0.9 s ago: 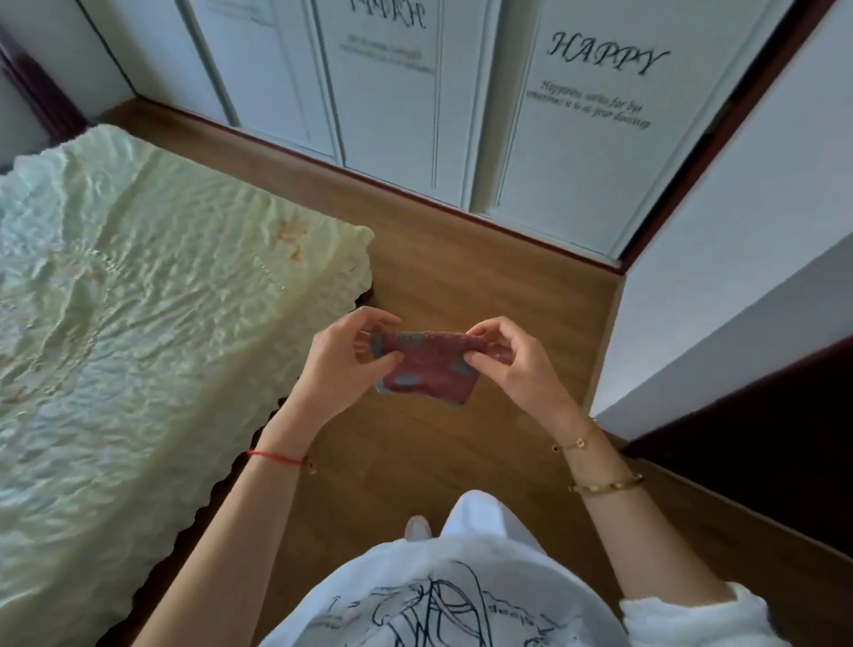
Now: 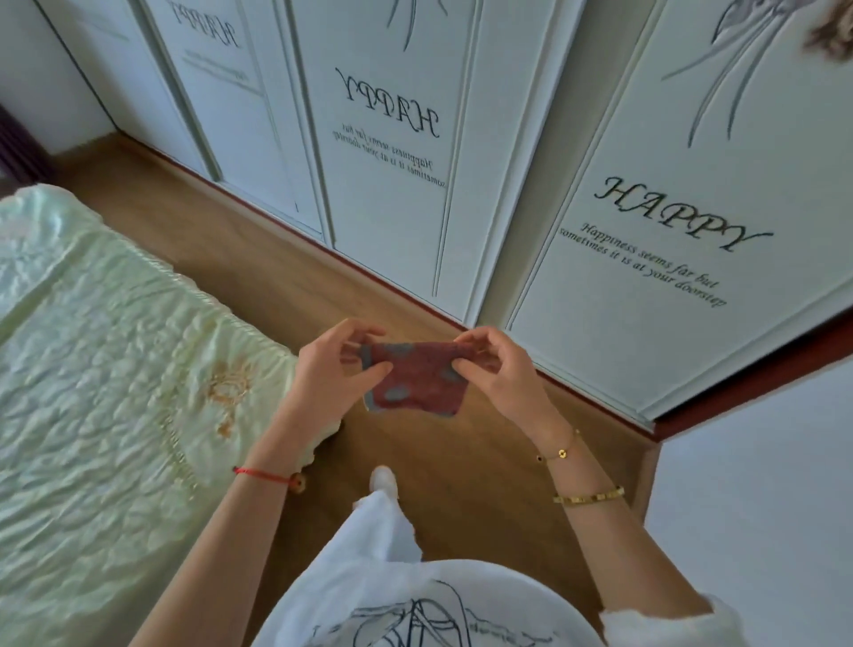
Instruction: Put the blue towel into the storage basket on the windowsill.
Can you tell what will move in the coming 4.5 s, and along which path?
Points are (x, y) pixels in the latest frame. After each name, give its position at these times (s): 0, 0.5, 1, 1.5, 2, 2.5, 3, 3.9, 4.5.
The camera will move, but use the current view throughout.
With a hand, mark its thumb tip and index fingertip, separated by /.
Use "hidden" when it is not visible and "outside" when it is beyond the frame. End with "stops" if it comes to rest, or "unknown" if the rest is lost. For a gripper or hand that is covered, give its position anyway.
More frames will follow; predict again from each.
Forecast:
folded reddish towel with blue spots: (417, 378) (350, 178) (268, 87) (155, 42) outside outside outside outside outside
left hand: (387, 367)/(383, 337) (328, 176)/(323, 157) (249, 81)/(239, 69) (136, 45)/(122, 26) (12, 3)/outside outside outside outside outside
right hand: (453, 363)/(455, 347) (374, 170)/(374, 158) (287, 80)/(284, 70) (171, 34)/(163, 25) outside outside outside outside outside

